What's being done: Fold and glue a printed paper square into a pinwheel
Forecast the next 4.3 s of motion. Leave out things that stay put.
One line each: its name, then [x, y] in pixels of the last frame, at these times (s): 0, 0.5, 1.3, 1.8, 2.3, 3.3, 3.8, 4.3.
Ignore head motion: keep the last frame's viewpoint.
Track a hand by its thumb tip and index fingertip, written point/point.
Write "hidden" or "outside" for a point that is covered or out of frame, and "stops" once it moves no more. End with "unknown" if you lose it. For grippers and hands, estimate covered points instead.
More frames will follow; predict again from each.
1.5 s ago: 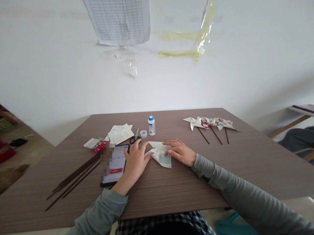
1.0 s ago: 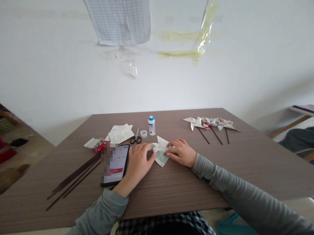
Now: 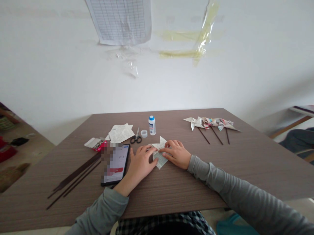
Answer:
glue bottle with blue top: [152, 126] [152, 126] [152, 126] [152, 126] [151, 126] [173, 135] [171, 136] [166, 140]
left hand: [154, 158]/[157, 151] [154, 158]/[157, 153] [154, 159]/[157, 152] [151, 160]/[154, 152] [151, 160]/[153, 151] [156, 162]/[159, 152] [157, 163]/[160, 153] [159, 163]/[161, 154]
right hand: [160, 155]/[156, 152] [162, 153]/[158, 152] [167, 144]/[170, 146] [158, 130]/[153, 131] [156, 131]/[145, 128] [175, 137]/[168, 133] [166, 141]/[169, 138] [161, 146]/[164, 143]

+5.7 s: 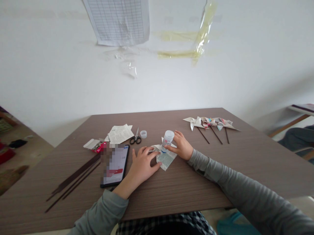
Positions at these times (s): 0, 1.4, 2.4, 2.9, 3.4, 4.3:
glue bottle with blue top: [167, 140] [174, 131] [172, 130] [171, 130] [160, 125] [150, 126]
right hand: [162, 147]/[165, 144] [174, 138]/[169, 126] [171, 136]/[169, 134] [170, 135]/[171, 128] [158, 130]/[159, 124] [151, 132]/[149, 125]

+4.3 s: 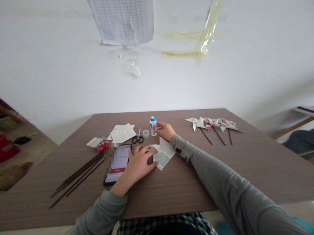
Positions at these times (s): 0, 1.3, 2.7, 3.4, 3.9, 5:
right hand: [154, 132]/[152, 125] [167, 163]/[167, 158] [167, 153]/[164, 150] [167, 153]/[164, 155] [166, 153]/[164, 155] [166, 155]/[163, 154]

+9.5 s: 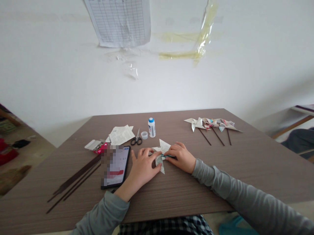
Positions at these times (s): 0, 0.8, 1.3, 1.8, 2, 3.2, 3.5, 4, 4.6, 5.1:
left hand: [158, 164]/[161, 153] [158, 164]/[161, 154] [158, 163]/[162, 155] [158, 163]/[162, 155] [157, 164]/[160, 153] [152, 157]/[155, 147] [156, 158]/[157, 149] [155, 160]/[158, 153] stops
right hand: [165, 157]/[162, 157] [164, 158]/[162, 157] [165, 157]/[162, 157] [164, 157]/[162, 157] [164, 157]/[162, 157] [166, 154]/[163, 154] [167, 153]/[162, 151] [167, 152]/[160, 149] stops

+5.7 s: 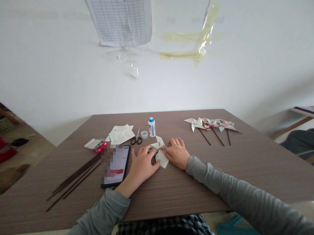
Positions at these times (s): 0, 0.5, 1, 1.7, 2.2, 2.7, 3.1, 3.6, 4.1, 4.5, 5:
glue bottle with blue top: [152, 127] [152, 127] [152, 127] [152, 127] [152, 127] [151, 128] [158, 126] [170, 139] [171, 139] [167, 141] [163, 141]
right hand: [164, 152]/[158, 148] [164, 151]/[159, 149] [165, 152]/[160, 151] [167, 151]/[167, 152] [158, 134]/[151, 132] [157, 134]/[146, 129] [164, 131]/[152, 126] [174, 138]/[164, 134] [165, 145]/[163, 141] [161, 147]/[166, 148] [159, 147]/[164, 148]

